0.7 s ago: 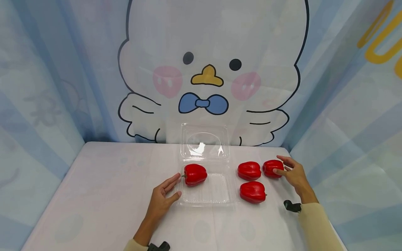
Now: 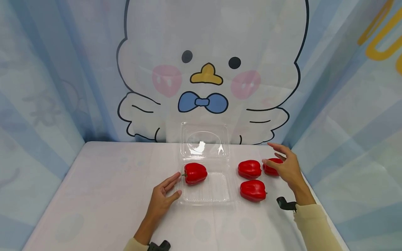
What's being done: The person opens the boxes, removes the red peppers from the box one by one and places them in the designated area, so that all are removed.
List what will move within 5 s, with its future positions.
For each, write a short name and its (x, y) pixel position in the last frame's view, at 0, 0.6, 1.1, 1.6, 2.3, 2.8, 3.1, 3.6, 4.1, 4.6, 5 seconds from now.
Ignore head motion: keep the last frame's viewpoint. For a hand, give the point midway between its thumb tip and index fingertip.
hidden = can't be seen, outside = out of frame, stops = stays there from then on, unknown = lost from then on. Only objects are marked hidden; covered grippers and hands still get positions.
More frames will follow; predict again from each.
red bell pepper with green stem: (195, 173) (195, 173) (195, 173) (195, 173) (195, 173) (195, 173) (196, 173) (196, 174) (199, 173) (206, 168) (214, 165)
right hand: (266, 151) (248, 150) (231, 156) (213, 163) (200, 168) (195, 170) (194, 170) (193, 172) (197, 171) (204, 167) (212, 164)

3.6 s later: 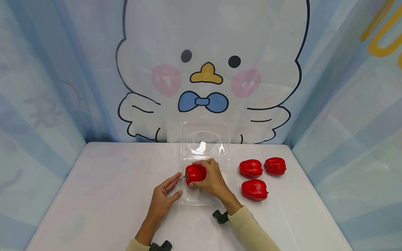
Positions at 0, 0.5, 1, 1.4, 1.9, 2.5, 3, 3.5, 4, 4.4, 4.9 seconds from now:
red bell pepper with green stem: (197, 174) (200, 173) (207, 168) (214, 165) (224, 164) (235, 163) (244, 164) (255, 166) (265, 167) (273, 169) (281, 174)
right hand: (193, 172) (197, 170) (204, 167) (212, 164) (222, 162) (234, 161) (245, 162) (254, 163) (264, 165) (271, 167) (279, 171)

